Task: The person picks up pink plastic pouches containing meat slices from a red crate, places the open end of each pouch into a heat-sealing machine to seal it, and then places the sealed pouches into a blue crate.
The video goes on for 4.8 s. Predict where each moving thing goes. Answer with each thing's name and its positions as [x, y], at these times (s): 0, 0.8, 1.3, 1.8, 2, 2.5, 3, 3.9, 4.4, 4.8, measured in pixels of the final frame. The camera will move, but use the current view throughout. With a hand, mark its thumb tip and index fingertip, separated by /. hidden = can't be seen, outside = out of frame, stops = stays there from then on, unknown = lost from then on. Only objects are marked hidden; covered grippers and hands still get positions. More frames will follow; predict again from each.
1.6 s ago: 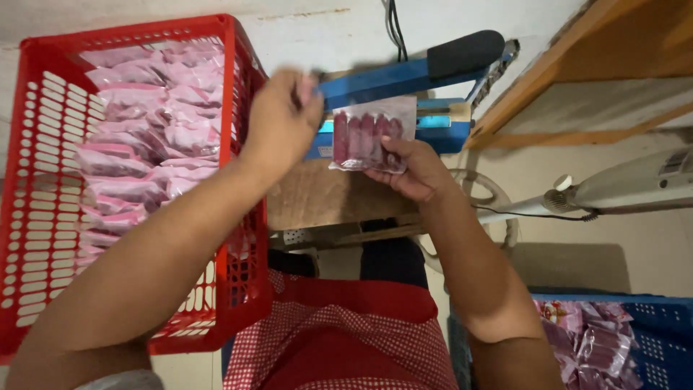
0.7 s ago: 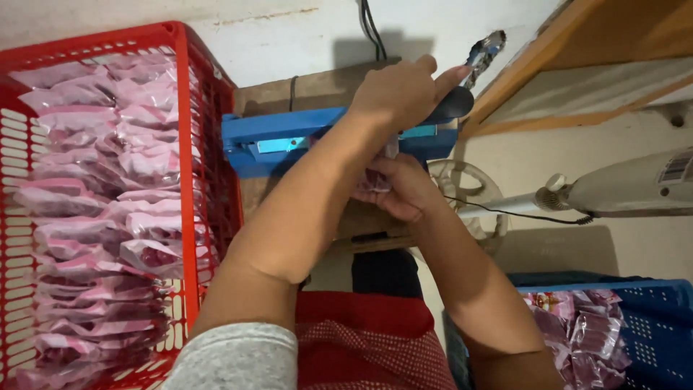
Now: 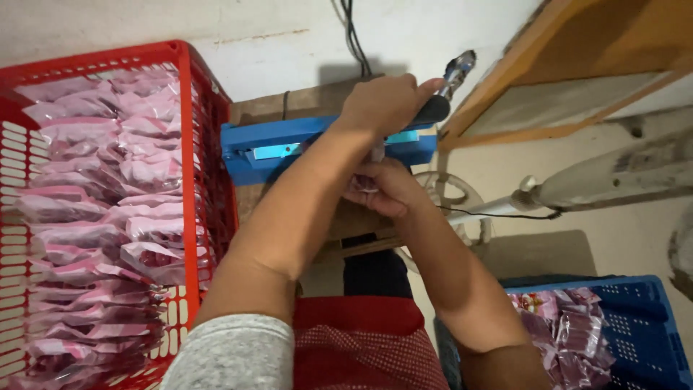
blue heat sealer lever with black grip: [336, 125] [349, 106] [349, 106] [349, 106] [349, 106] [349, 106] [349, 106] [349, 106] [342, 121] [340, 122]
pink pouch of meat slices: [364, 171] [344, 161] [324, 199] [326, 210] stops
pink pouch of meat slices: hidden hidden [174, 282] [186, 260] [150, 266] [182, 230] [331, 224] [345, 154] [361, 168] [362, 169]
left hand: [437, 84]/[410, 98] [357, 47]/[331, 79] [142, 268]/[137, 232] [155, 254]/[155, 242] [110, 272]/[107, 261] [138, 243]/[104, 206] [308, 204]/[289, 204] [353, 63]/[337, 72] [425, 76]/[400, 82] [423, 77]/[396, 89]
right hand: [348, 167]/[358, 159] [347, 167]/[352, 162] [329, 198]/[343, 162] [287, 232]/[284, 202] [250, 250]/[246, 207] [233, 196]/[226, 181] [325, 276]/[328, 233] [353, 159]/[343, 151] [356, 167]/[354, 156] [361, 163]/[347, 159]

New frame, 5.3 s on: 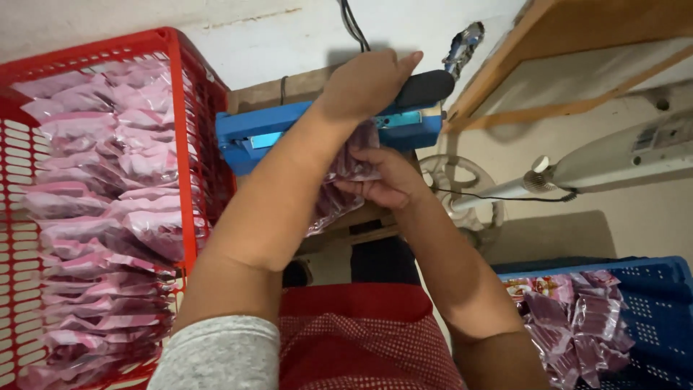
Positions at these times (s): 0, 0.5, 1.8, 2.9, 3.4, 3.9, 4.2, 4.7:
blue heat sealer lever with black grip: [336, 108] [348, 83] [348, 83] [348, 83] [348, 83] [348, 83] [343, 107] [341, 108]
pink pouch of meat slices: [354, 152] [338, 149] [328, 194] stops
pink pouch of meat slices: hidden hidden outside [302, 260] [337, 147] [339, 134] [351, 130] [352, 125]
left hand: [394, 74]/[421, 50] [332, 24]/[315, 24] [112, 238]/[109, 232] [330, 168]/[324, 160] [313, 129]/[309, 127] [382, 21]/[372, 16] [400, 58]/[395, 46] [396, 55]/[386, 57]
right hand: [351, 152]/[340, 146] [349, 151]/[346, 148] [263, 217]/[260, 177] [362, 223]/[358, 184] [358, 148]/[353, 135] [360, 150]/[349, 141] [361, 150]/[351, 145] [371, 151]/[358, 150]

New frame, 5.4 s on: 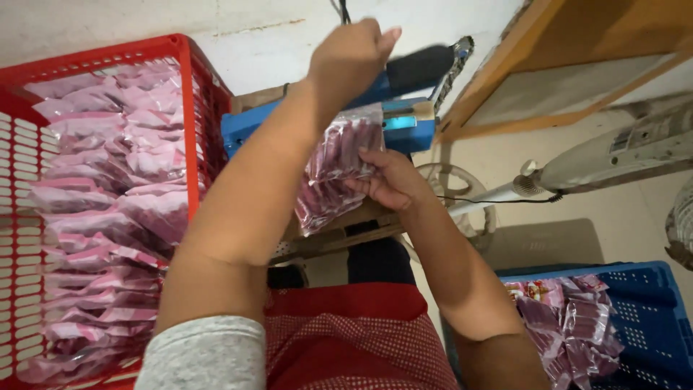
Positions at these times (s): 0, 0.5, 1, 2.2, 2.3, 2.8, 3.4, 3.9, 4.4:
pink pouch of meat slices: [346, 145] [321, 172] [319, 187] [277, 200] stops
pink pouch of meat slices: hidden hidden [166, 235] [175, 232] [156, 230] [201, 236] [345, 188] [347, 141] [350, 141]
left hand: [395, 34]/[371, 47] [290, 74]/[276, 95] [139, 207]/[153, 222] [169, 214]/[178, 206] [145, 211]/[160, 190] [193, 183]/[194, 199] [310, 150]/[310, 147] [309, 139]/[300, 133] [401, 42]/[393, 30]
right hand: [359, 151]/[352, 151] [334, 179]/[333, 172] [321, 200]/[348, 160] [316, 169]/[327, 167] [309, 176]/[321, 160] [239, 244]/[247, 229] [345, 195]/[348, 176] [351, 141]/[352, 140] [356, 148]/[354, 139]

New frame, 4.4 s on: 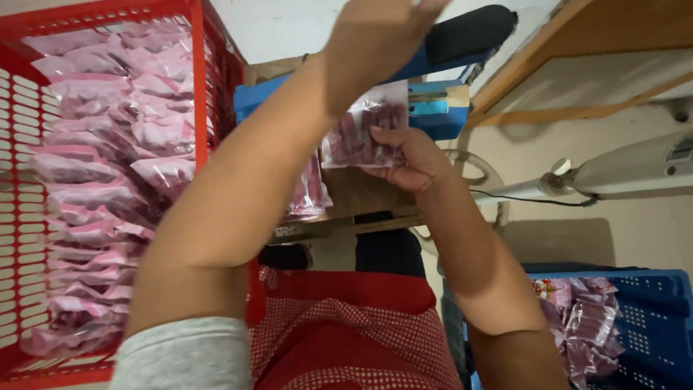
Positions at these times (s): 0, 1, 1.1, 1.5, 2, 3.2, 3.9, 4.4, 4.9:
blue heat sealer lever with black grip: [379, 65] [360, 93] [361, 91] [368, 82] [380, 67] stops
pink pouch of meat slices: [366, 128] [380, 144] [381, 144] [378, 133] [373, 124] [297, 178] stops
pink pouch of meat slices: [168, 179] [168, 179] [168, 179] [168, 179] hidden [174, 194] [249, 198] [395, 156] [388, 126]
left hand: [433, 15]/outside [431, 46]/[432, 33] [440, 42]/[427, 34] [450, 26]/[420, 30] [261, 4]/[272, 34] [148, 195]/[159, 177] [221, 160]/[216, 145] [367, 138]/[358, 122] [357, 112]/[345, 105]
right hand: [371, 133]/[369, 122] [373, 138]/[368, 125] [373, 137]/[368, 124] [375, 131]/[369, 121] [370, 130]/[372, 124] [302, 180]/[315, 132] [280, 214]/[259, 177] [397, 173]/[409, 143] [394, 122]/[395, 110]

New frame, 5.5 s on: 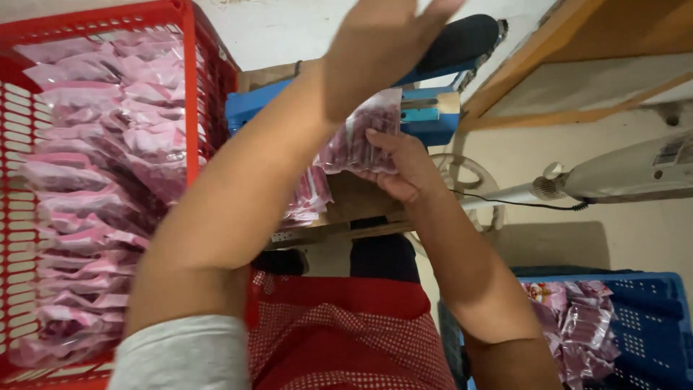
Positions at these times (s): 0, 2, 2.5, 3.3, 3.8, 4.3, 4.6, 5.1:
pink pouch of meat slices: [363, 135] [368, 157] [366, 177] [367, 197] stops
pink pouch of meat slices: hidden hidden [186, 183] [134, 173] [288, 187] [376, 171] [385, 162] [368, 128]
left hand: [429, 7]/outside [142, 83]/[124, 121] [151, 181]/[163, 161] [86, 191]/[60, 193] [258, 182]/[263, 173] [361, 164]/[352, 112] [347, 136]/[345, 138] [322, 122]/[317, 121]
right hand: [366, 135]/[364, 127] [376, 162]/[380, 142] [377, 177]/[398, 139] [246, 215]/[255, 140] [321, 189]/[305, 169] [374, 193]/[383, 166] [387, 174]/[394, 158] [374, 137]/[375, 133]

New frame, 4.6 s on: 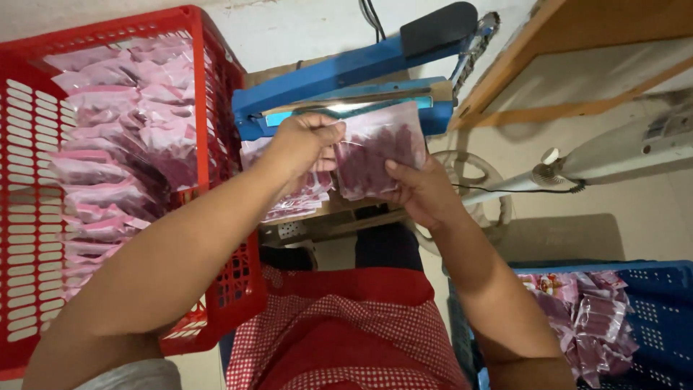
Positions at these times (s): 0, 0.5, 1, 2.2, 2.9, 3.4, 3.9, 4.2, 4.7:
blue heat sealer lever with black grip: [357, 64] [357, 64] [357, 64] [352, 94] [361, 67] stops
pink pouch of meat slices: [379, 149] [363, 119] [363, 122] [368, 137] [362, 128] [370, 156] [366, 164] [361, 168] [361, 168]
pink pouch of meat slices: hidden hidden hidden hidden hidden [178, 167] [178, 167] [186, 167] [162, 173]
left hand: [342, 126]/[341, 129] [318, 114]/[315, 114] unknown
right hand: [381, 160]/[387, 145] [368, 128]/[371, 125] [367, 130]/[367, 128] [371, 138]/[371, 136] [374, 136]/[375, 132] [387, 158]/[395, 137] [390, 166]/[408, 133] [380, 173]/[395, 136] [318, 184]/[317, 147]

